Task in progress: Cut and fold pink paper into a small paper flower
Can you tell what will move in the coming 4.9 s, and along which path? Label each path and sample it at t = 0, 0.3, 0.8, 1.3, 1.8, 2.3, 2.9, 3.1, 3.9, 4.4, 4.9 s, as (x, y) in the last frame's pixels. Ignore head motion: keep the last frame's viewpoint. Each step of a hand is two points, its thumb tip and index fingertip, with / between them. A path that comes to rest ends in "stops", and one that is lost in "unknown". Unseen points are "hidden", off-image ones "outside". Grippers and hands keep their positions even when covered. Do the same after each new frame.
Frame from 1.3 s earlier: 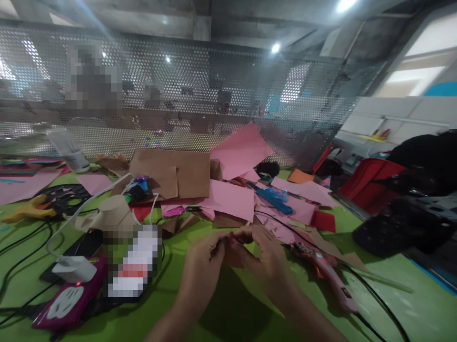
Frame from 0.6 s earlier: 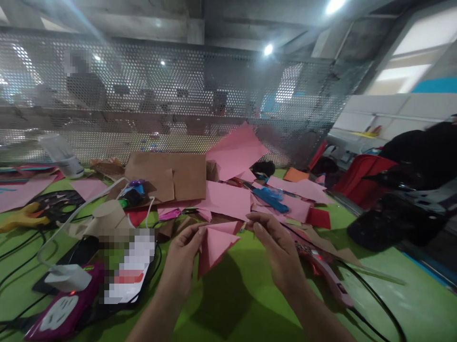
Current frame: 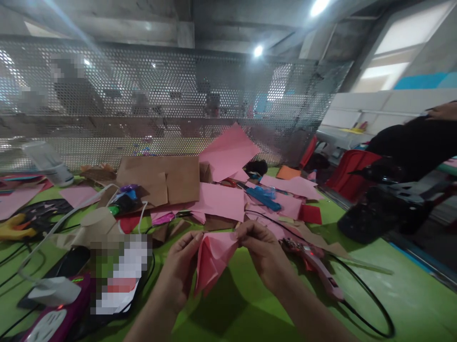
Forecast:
folded pink paper: (214, 256) (211, 255) (216, 269) (220, 269) (216, 262) (218, 261) (211, 253) (211, 253) (213, 250) stops
left hand: (208, 237)/(205, 239) (205, 232)/(205, 237) (214, 242)/(219, 241) (217, 242)/(221, 243) (211, 237)/(210, 244) (215, 240)/(210, 247) (206, 234)/(202, 240) (206, 233)/(201, 240) (209, 239)/(209, 243) (209, 237)/(212, 238) (209, 237)/(212, 237)
right hand: (238, 239)/(240, 236) (242, 246)/(237, 244) (221, 248)/(224, 252) (217, 247)/(229, 255) (222, 243)/(231, 249) (226, 252)/(234, 248) (229, 236)/(234, 245) (231, 235)/(234, 246) (225, 243)/(223, 233) (226, 238)/(227, 241) (225, 239)/(226, 243)

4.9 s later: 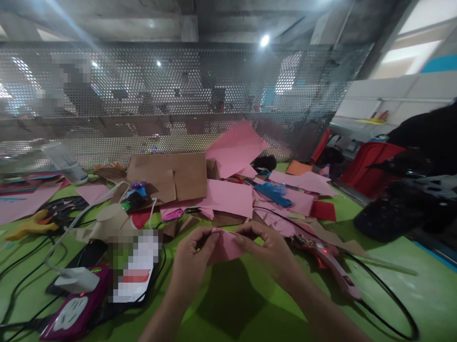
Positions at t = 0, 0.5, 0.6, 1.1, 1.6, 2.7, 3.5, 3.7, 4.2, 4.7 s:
folded pink paper: (226, 246) (224, 247) (227, 249) (233, 253) (234, 254) (221, 245) (226, 251) (224, 251) (227, 248) (235, 253)
left hand: (218, 234)/(221, 233) (220, 233)/(223, 235) (222, 234)/(226, 235) (225, 241)/(235, 234) (224, 243)/(236, 236) (212, 229)/(213, 232) (222, 239)/(221, 238) (222, 237)/(223, 240) (228, 244)/(230, 243) (226, 256)/(229, 261)
right hand: (235, 236)/(235, 240) (235, 237)/(233, 230) (236, 236)/(234, 231) (235, 238)/(234, 239) (235, 239)/(235, 242) (250, 221)/(241, 222) (230, 239)/(233, 244) (232, 237)/(236, 246) (232, 239)/(236, 245) (233, 238)/(234, 241)

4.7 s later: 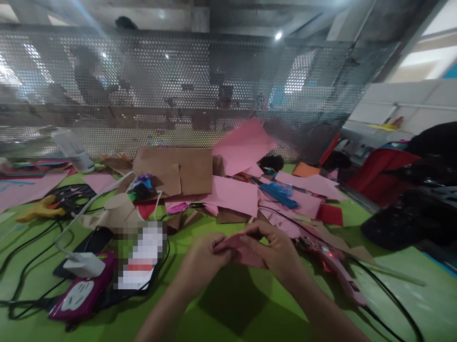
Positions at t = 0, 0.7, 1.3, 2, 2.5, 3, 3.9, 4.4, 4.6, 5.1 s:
folded pink paper: (241, 251) (231, 236) (235, 239) (244, 238) (241, 235) (231, 228) (243, 216) (251, 211) stops
left hand: (231, 253)/(235, 258) (233, 235)/(233, 241) (227, 236)/(230, 248) (241, 247)/(240, 253) (237, 241)/(235, 253) (236, 235)/(237, 236) (234, 242)/(227, 250) (201, 312)/(230, 308) unknown
right hand: (240, 236)/(240, 238) (243, 229)/(247, 231) (241, 234)/(237, 231) (246, 228)/(248, 238) (245, 226)/(245, 233) (241, 233)/(244, 242) (252, 223)/(258, 233) (261, 218)/(265, 227) stops

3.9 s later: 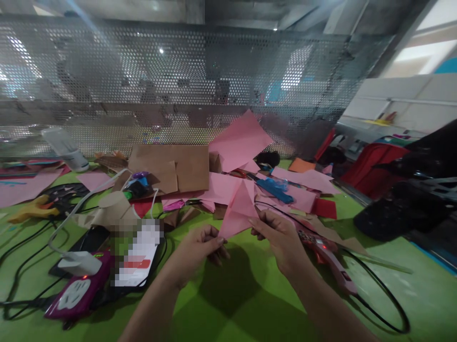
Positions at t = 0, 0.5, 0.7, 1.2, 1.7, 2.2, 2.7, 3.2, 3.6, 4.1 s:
folded pink paper: (239, 212) (247, 206) (245, 207) (245, 205) (242, 210) (223, 226) (220, 226) (228, 234) (230, 236) (220, 225)
left hand: (230, 237)/(224, 245) (196, 305)/(224, 301) unknown
right hand: (248, 218)/(254, 228) (257, 213)/(261, 222) (256, 213)/(258, 221) (255, 215)/(257, 222) (251, 217)/(256, 226) (240, 227)/(242, 234) (231, 232)/(235, 241) (243, 223)/(246, 231) (245, 221)/(247, 230) (230, 236)/(237, 243)

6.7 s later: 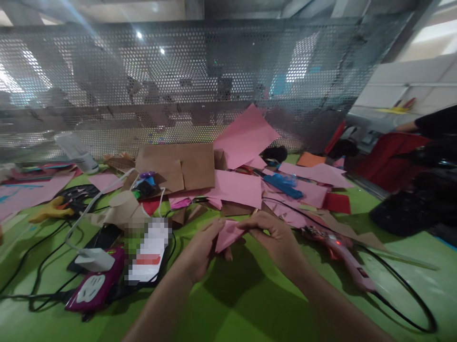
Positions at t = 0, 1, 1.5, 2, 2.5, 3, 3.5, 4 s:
folded pink paper: (228, 235) (233, 227) (233, 225) (229, 222) (233, 220) (242, 231) (248, 237) (248, 234)
left hand: (228, 219)/(236, 227) (240, 226)/(237, 222) (237, 228)/(233, 218) (222, 212)/(217, 206) (228, 218)/(227, 232) (237, 229)/(238, 240) (239, 232)/(237, 247) (236, 230)/(237, 245)
right hand: (248, 228)/(237, 228) (250, 225)/(249, 226) (246, 221)/(246, 227) (237, 236)/(246, 242) (230, 241)/(229, 234) (240, 226)/(240, 226) (249, 219)/(252, 222) (249, 217)/(249, 219)

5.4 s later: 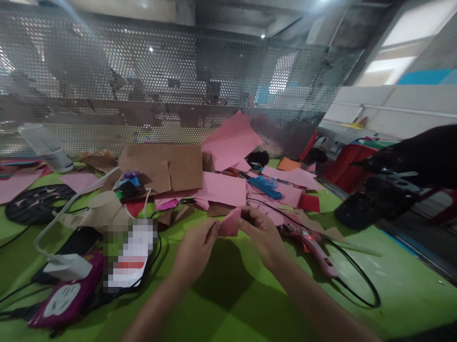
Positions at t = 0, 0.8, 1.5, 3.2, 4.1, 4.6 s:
folded pink paper: (230, 224) (221, 223) (215, 217) (203, 213) (218, 225) (222, 229)
yellow and red scissors: hidden hidden hidden (260, 135) (240, 203) (240, 205)
rectangular pink paper sheet: (224, 188) (224, 188) (228, 189) (237, 194) stops
left hand: (220, 223)/(220, 237) (216, 219)/(216, 233) (209, 208)/(215, 217) (199, 209)/(202, 204) (209, 223)/(223, 213) (217, 223)/(225, 226)
right hand: (234, 218)/(233, 216) (239, 207)/(234, 206) (227, 176)/(227, 171) (248, 146)/(252, 137) (222, 218)/(230, 197) (223, 219)/(229, 200)

